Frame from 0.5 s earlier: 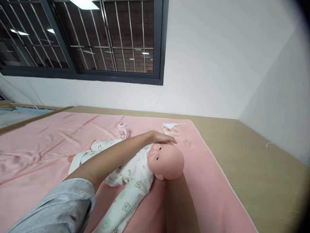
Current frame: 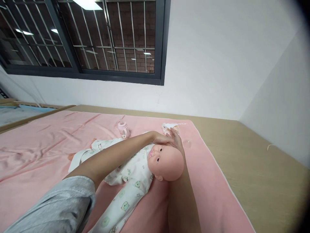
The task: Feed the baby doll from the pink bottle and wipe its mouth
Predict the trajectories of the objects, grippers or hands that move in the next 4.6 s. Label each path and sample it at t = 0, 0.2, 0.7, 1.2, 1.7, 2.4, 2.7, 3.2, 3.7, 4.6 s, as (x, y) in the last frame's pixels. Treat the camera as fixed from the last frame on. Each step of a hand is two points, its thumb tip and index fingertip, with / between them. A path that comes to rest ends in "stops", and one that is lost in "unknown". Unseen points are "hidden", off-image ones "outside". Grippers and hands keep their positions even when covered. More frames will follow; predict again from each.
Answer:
white wipe: (170, 126) (170, 126) (176, 129) (189, 128) (184, 130) (132, 135) (137, 143) (146, 153) (147, 155) (147, 151)
left hand: (175, 148)/(177, 154) (175, 148)/(177, 155) (179, 149)/(178, 160) (183, 157)/(178, 165) (178, 136)/(175, 136) (150, 143)/(152, 143) (149, 150)/(144, 149) (156, 160)/(150, 154) (156, 160)/(151, 151) (152, 156)/(150, 151)

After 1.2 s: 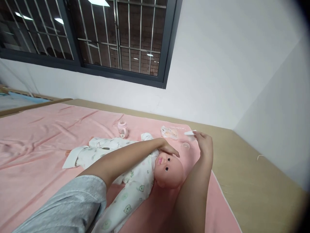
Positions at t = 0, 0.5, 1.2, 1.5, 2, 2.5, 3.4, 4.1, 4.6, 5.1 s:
white wipe: (189, 133) (187, 135) (142, 136) (145, 144) (150, 154) (151, 157) (151, 153) (153, 150) (154, 148) (155, 152)
left hand: (182, 161)/(175, 168) (179, 140)/(176, 139) (155, 145)/(157, 145) (153, 152)/(147, 150) (157, 161)/(152, 155) (156, 161)/(152, 153) (153, 158)/(152, 153) (156, 156)/(153, 152) (157, 154)/(154, 150) (159, 154)/(155, 154)
right hand: (196, 133)/(192, 133) (188, 132)/(191, 131) (177, 133)/(175, 126) (180, 132)/(178, 130) (174, 146)/(171, 144) stops

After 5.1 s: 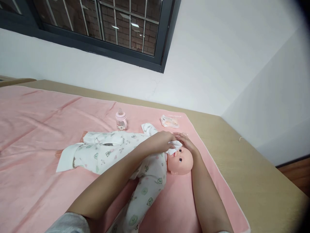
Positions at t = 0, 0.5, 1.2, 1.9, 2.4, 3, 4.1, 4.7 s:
left hand: (171, 146)/(168, 147) (171, 147)/(168, 148) (173, 149)/(169, 150) (169, 154)/(164, 148) (171, 155)/(167, 149) (169, 153)/(166, 147) (169, 149)/(168, 149) (170, 148)/(168, 148)

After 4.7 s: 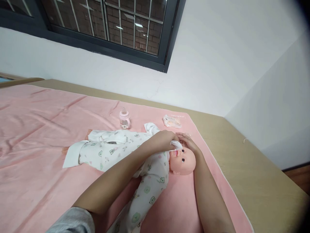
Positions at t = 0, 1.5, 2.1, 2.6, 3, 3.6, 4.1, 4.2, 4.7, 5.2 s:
pink baby bottle: (125, 119) (125, 119) (125, 119) (125, 119) (125, 119) (125, 119) (125, 119) (124, 120) (126, 120) (132, 105)
white wipe: (176, 145) (179, 149) (172, 133) (176, 127) (179, 126) (174, 121) stops
left hand: (173, 147)/(171, 147) (177, 150)/(177, 154) (166, 128)/(176, 129) (160, 119)/(164, 108) (123, 106)/(120, 99) (125, 107)/(118, 100) (122, 121)/(117, 106) (123, 122)/(120, 108) (126, 124)/(127, 114) (136, 108)/(130, 97)
right hand: (179, 137)/(177, 134) (179, 137)/(177, 134) (189, 128)/(191, 125) (183, 130)/(181, 131) (180, 126)/(180, 122) (181, 123)/(180, 117) (188, 131)/(189, 128) (187, 132)/(189, 130) (184, 136)/(189, 130) (184, 138)/(192, 131)

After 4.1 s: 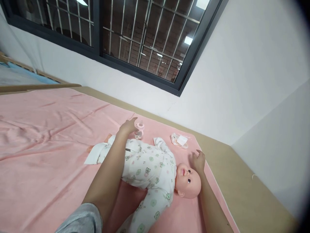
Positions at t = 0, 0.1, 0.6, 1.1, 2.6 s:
pink baby bottle: (139, 131) (139, 130) (141, 131) (152, 120) (192, 159)
clear bottle cap: (192, 157) (192, 157) (193, 158) (193, 159) (202, 148)
left hand: (138, 131)/(136, 118) (138, 132)/(138, 120) (140, 135)/(143, 126) (155, 123)/(152, 113) (198, 169)/(198, 136)
right hand: (194, 153)/(196, 150) (193, 153)/(195, 152) (190, 157)/(195, 152) (190, 159)/(198, 153) (192, 174)/(214, 137)

